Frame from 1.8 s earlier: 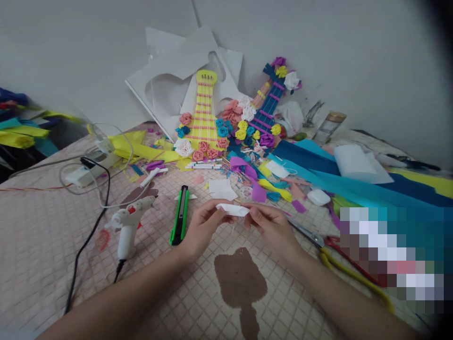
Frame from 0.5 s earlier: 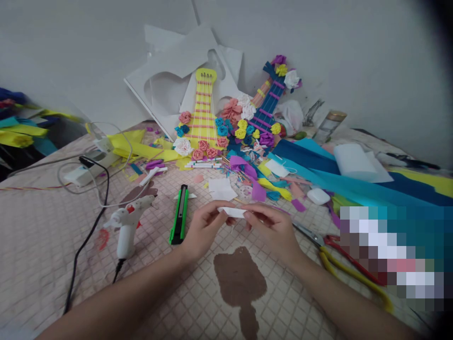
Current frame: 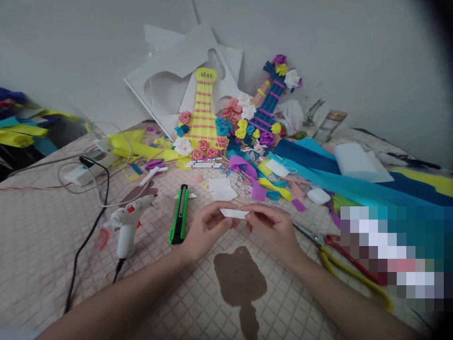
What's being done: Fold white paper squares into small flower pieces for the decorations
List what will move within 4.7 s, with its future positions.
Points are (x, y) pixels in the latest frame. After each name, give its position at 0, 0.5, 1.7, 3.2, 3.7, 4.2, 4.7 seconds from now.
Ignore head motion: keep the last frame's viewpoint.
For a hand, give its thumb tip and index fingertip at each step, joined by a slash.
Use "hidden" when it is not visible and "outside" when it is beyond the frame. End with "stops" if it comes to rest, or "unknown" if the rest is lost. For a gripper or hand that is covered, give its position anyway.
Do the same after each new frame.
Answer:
folded white paper strip: (234, 213) (233, 216) (235, 216) (237, 214) (243, 221) (221, 208) (187, 188)
green and black utility knife: (180, 214) (180, 214) (180, 214) (180, 214) (180, 214) (180, 214) (174, 225)
left hand: (235, 220)/(237, 210) (234, 214)/(237, 214) (232, 215)/(237, 212) (236, 214)/(238, 217) (229, 236)/(248, 232) (194, 210)/(187, 202) (184, 210)/(178, 203)
right hand: (247, 215)/(241, 211) (243, 218)/(238, 212) (246, 219)/(240, 215) (242, 215)/(239, 214) (244, 214)/(246, 225) (232, 206)/(233, 212) (194, 188)/(192, 192)

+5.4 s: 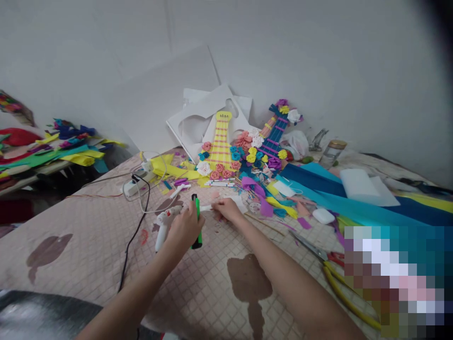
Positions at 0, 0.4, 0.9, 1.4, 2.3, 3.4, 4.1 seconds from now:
white paper square: (238, 203) (238, 203) (238, 203) (236, 210) (242, 212) (246, 211) (245, 215)
green and black utility knife: (197, 221) (203, 224) (206, 224) (208, 218) stops
left hand: (199, 215)/(195, 209) (206, 218)/(203, 213) (209, 220)/(207, 210) (218, 218)/(213, 210) (243, 212)/(246, 214) (246, 229)/(247, 220) (248, 227)/(244, 218)
right hand: (211, 204)/(212, 211) (210, 207)/(214, 215) (211, 208)/(211, 214) (247, 215)/(238, 209) (259, 217)/(252, 208) (261, 223)/(259, 221) (258, 225)/(261, 222)

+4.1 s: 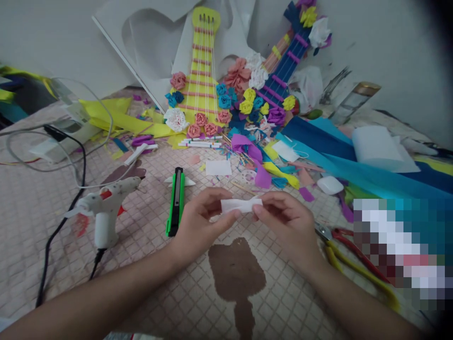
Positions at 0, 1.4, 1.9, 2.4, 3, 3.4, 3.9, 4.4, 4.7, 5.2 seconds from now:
white paper square: (241, 205) (239, 213) (239, 213) (242, 207) (241, 209) (239, 212) (249, 203) (240, 215) (241, 225) (244, 218)
left hand: (240, 213)/(233, 198) (243, 217)/(246, 219) (243, 216)/(246, 222) (242, 215)/(245, 218) (242, 215)/(244, 219) (246, 220)/(245, 229) (245, 218)/(243, 230) (237, 204)/(243, 211) (247, 219)/(250, 223) (242, 217)/(241, 219)
right hand: (256, 208)/(259, 203) (252, 207)/(254, 198) (253, 206)/(255, 197) (246, 214)/(249, 198) (254, 207)/(255, 195) (250, 210)/(254, 198) (264, 199)/(270, 186) (254, 210)/(255, 195) (252, 216)/(251, 203) (248, 217)/(245, 215)

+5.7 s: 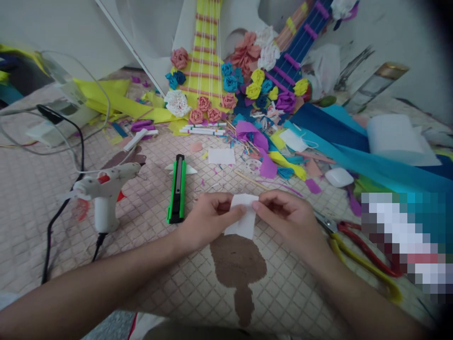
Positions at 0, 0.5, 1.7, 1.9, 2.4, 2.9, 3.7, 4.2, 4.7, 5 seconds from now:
white paper square: (243, 214) (240, 218) (229, 189) (229, 186) (229, 168) (308, 65) (278, 83) (275, 87) (275, 93) (276, 94)
red and yellow handled scissors: (344, 239) (344, 239) (344, 239) (343, 239) (348, 244) (367, 245) (289, 209) (289, 207) (286, 203) (286, 204)
left hand: (247, 209)/(243, 217) (247, 208)/(245, 219) (243, 197)/(239, 198) (244, 201)/(239, 195) (247, 183)/(242, 180) (350, 102)/(325, 97) (296, 111)/(292, 93) (290, 115)/(287, 100) (291, 118)/(286, 111) (289, 120)/(286, 111)
right hand: (253, 205)/(256, 207) (256, 208)/(254, 206) (328, 195)/(323, 189) (347, 245)/(345, 227) (354, 262)/(356, 241) (324, 252)/(294, 210) (264, 224)/(254, 193) (276, 216)/(255, 189) (271, 212)/(256, 193) (271, 211)/(256, 195)

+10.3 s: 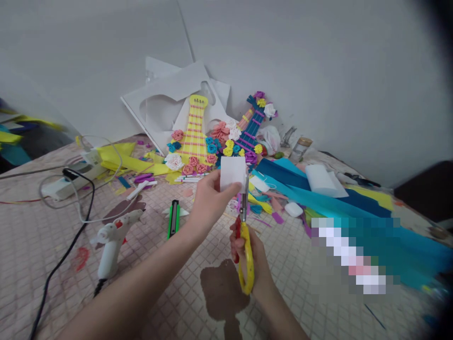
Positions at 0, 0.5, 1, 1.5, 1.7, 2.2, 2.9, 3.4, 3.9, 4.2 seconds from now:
white paper square: (233, 173) (233, 173) (233, 173) (277, 210) (261, 219) (229, 224) (223, 239) stops
red and yellow handled scissors: (243, 228) (243, 228) (267, 227) (307, 254) stops
left hand: (239, 185)/(237, 179) (240, 184)/(238, 180) (240, 184)/(239, 177) (287, 226)/(283, 213) (270, 231)/(268, 222) (239, 225)/(240, 227) (229, 232)/(230, 245) (227, 233)/(228, 249) stops
right hand: (231, 234)/(232, 231) (240, 233)/(231, 234) (257, 233)/(256, 227) (309, 259)/(305, 246) (308, 243)/(307, 235) (231, 218)/(235, 226) (229, 228)/(230, 227) (233, 228)/(233, 229) (231, 232)/(227, 232) (230, 232)/(227, 233)

